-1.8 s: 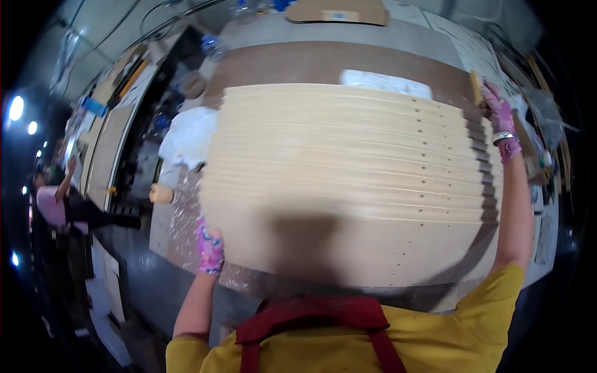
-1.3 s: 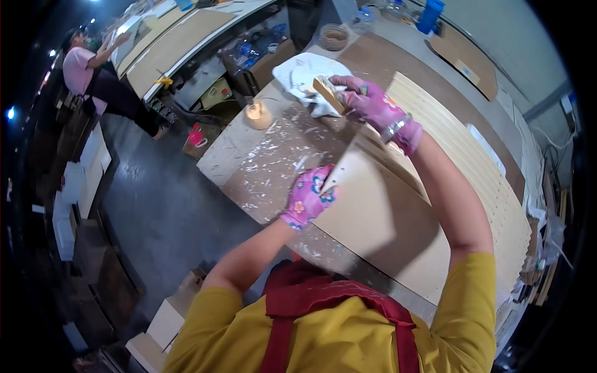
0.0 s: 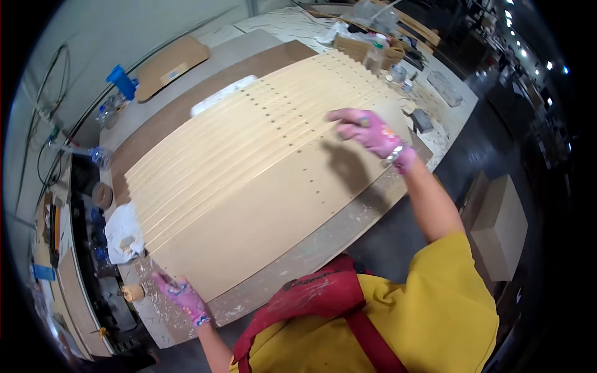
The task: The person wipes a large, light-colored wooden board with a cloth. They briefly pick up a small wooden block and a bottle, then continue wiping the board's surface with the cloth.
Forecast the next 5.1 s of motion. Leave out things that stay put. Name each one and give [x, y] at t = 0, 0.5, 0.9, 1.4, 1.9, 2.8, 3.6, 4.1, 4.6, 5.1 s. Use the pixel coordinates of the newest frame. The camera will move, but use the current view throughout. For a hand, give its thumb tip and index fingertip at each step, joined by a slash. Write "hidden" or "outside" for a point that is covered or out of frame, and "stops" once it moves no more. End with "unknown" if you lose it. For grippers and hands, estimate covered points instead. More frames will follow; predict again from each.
cream wiping cloth: [394, 112] [394, 112] [388, 81] [350, 114] [373, 89] [293, 144] [303, 137] [213, 204] [182, 188] [216, 192]
left hand: [178, 277]/[156, 274] [327, 197]/[326, 177] [326, 197]/[323, 177] [323, 194]/[326, 175] [328, 193]/[327, 172] [322, 198]/[324, 181] [297, 218]/[300, 199] [277, 236]/[279, 213] [262, 239]/[260, 218] [194, 253]/[177, 246]
right hand: [339, 129]/[329, 121] [387, 104]/[388, 93] [390, 91]/[391, 88] [336, 135]/[325, 127] [373, 102]/[366, 86] [299, 155]/[283, 141] [307, 142]/[291, 135] [218, 204]/[210, 200] [186, 159]/[175, 151] [242, 183]/[233, 180]

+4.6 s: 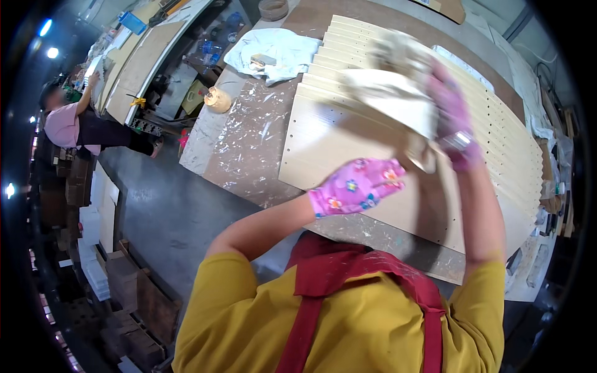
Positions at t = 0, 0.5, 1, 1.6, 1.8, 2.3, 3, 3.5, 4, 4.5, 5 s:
cream wiping cloth: [396, 89] [407, 128] [407, 107] [360, 95] [449, 144] [522, 211] [480, 172] [329, 83] [538, 222] [498, 170] [386, 101]
left hand: [380, 196]/[400, 183] [316, 135]/[304, 110] [319, 128]/[309, 108] [288, 120]/[282, 110] [273, 123]/[270, 116] [278, 123]/[274, 118] [313, 129]/[296, 107] [295, 125]/[294, 113] [259, 119]/[258, 114] [257, 121]/[262, 129] [292, 130]/[285, 119]
right hand: [419, 73]/[407, 53] [419, 142]/[416, 130] [416, 103]/[413, 82] [365, 91]/[365, 89] [452, 152]/[452, 142] [521, 218]/[523, 213] [482, 179]/[483, 170] [303, 84]/[302, 73] [540, 227]/[541, 222] [496, 178]/[499, 167] [385, 108]/[379, 96]

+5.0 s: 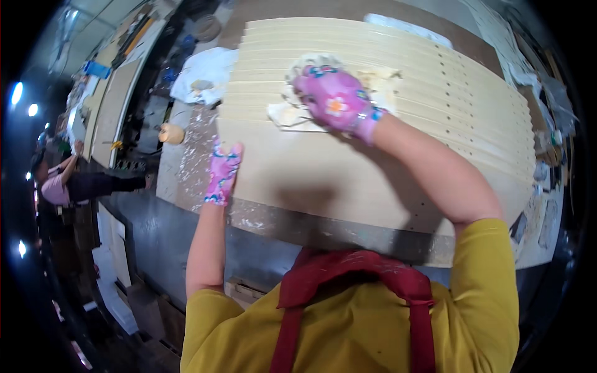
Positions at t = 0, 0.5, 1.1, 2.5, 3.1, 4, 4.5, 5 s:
cream wiping cloth: [312, 93] [251, 100] [479, 124] [248, 86] [483, 122] [529, 155] [524, 143] [409, 93]
left hand: [240, 144]/[234, 135] [251, 144]/[244, 124] [250, 137]/[241, 113] [250, 135]/[242, 115] [239, 133]/[219, 111] [362, 167]/[363, 137] [359, 168]/[358, 136] [349, 169]/[349, 134]
right hand: [312, 101]/[304, 90] [254, 94]/[252, 92] [490, 128]/[487, 114] [250, 83]/[248, 77] [491, 130]/[491, 120] [533, 161]/[533, 149] [531, 149]/[532, 138] [426, 96]/[418, 82]

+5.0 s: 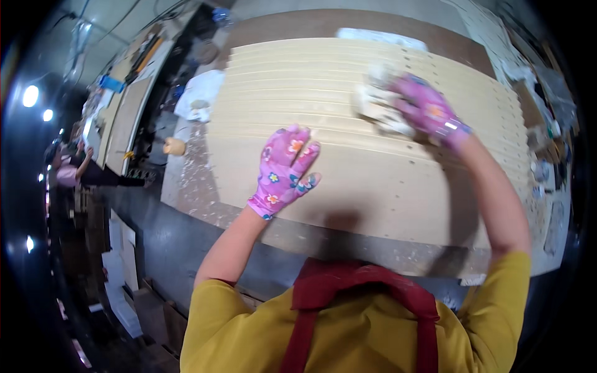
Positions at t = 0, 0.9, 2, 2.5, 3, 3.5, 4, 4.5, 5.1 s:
cream wiping cloth: [381, 101] [352, 94] [375, 91] [295, 83] [249, 79] [502, 128] [513, 130] [483, 108] [315, 75]
left hand: [318, 176]/[314, 143] [233, 146]/[230, 127] [238, 152]/[237, 136] [233, 147]/[230, 126] [226, 146]/[222, 134] [207, 147]/[215, 146] [205, 146]/[215, 147] [210, 153]/[219, 151] [235, 148]/[235, 138]
right hand: [397, 103]/[390, 90] [363, 95]/[359, 83] [387, 92]/[377, 80] [306, 77]/[286, 63] [248, 80]/[246, 73] [507, 136]/[503, 122] [519, 145]/[517, 136] [484, 113]/[481, 101] [325, 69]/[319, 61]

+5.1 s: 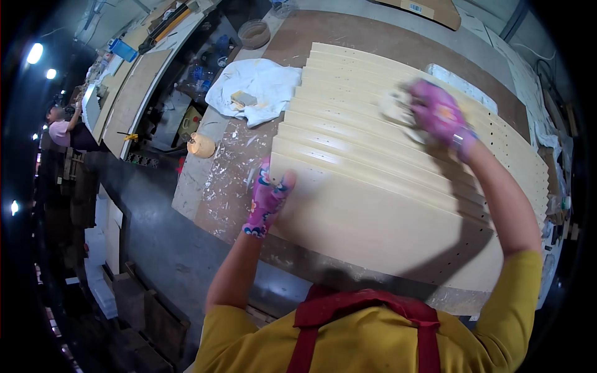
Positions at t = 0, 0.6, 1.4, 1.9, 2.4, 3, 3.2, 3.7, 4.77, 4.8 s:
cream wiping cloth: [401, 109] [457, 128] [534, 180] [546, 195] [548, 208] [549, 194] [512, 164] [539, 174] [539, 171] [534, 166]
left hand: [293, 172]/[289, 158] [288, 169]/[288, 152] [426, 217]/[426, 178] [420, 215]/[414, 179] [420, 211]/[417, 177] [421, 213]/[419, 180] [416, 210]/[416, 179] [415, 212]/[417, 183] [385, 202]/[383, 164] [383, 201]/[381, 163]
right hand: [414, 106]/[408, 95] [457, 126]/[454, 118] [534, 186]/[535, 176] [540, 199]/[540, 194] [554, 207]/[554, 204] [534, 182]/[532, 187] [491, 151]/[489, 147] [536, 175]/[537, 170] [534, 175]/[532, 163] [534, 176]/[531, 166]

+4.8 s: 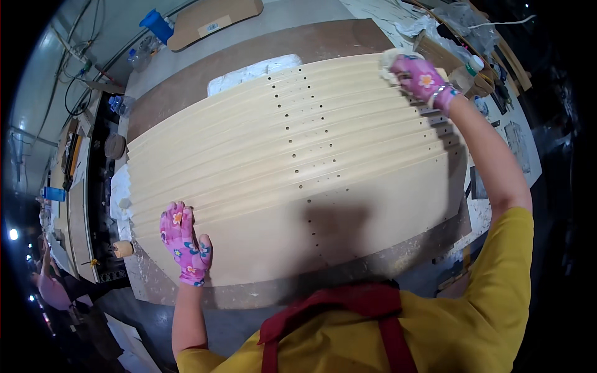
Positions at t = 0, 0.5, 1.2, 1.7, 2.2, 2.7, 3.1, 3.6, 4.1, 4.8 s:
cream wiping cloth: [394, 66] [397, 65] [264, 97] [232, 109] [146, 149] [168, 134] [420, 66] [409, 62] [366, 64] [178, 120]
left hand: [206, 232]/[188, 206] [200, 231]/[189, 207] [209, 229]/[196, 207] [158, 226]/[127, 212] [157, 228]/[127, 213] [156, 225]/[128, 212] [147, 225]/[128, 213] [135, 233]/[126, 220] [140, 228]/[130, 215] [151, 225]/[136, 214]
right hand: [400, 77]/[390, 70] [404, 75]/[397, 67] [265, 103]/[260, 97] [234, 114]/[230, 109] [148, 155]/[146, 149] [150, 154]/[150, 150] [419, 79]/[416, 71] [411, 69]/[406, 62] [365, 73]/[361, 69] [163, 142]/[161, 138]

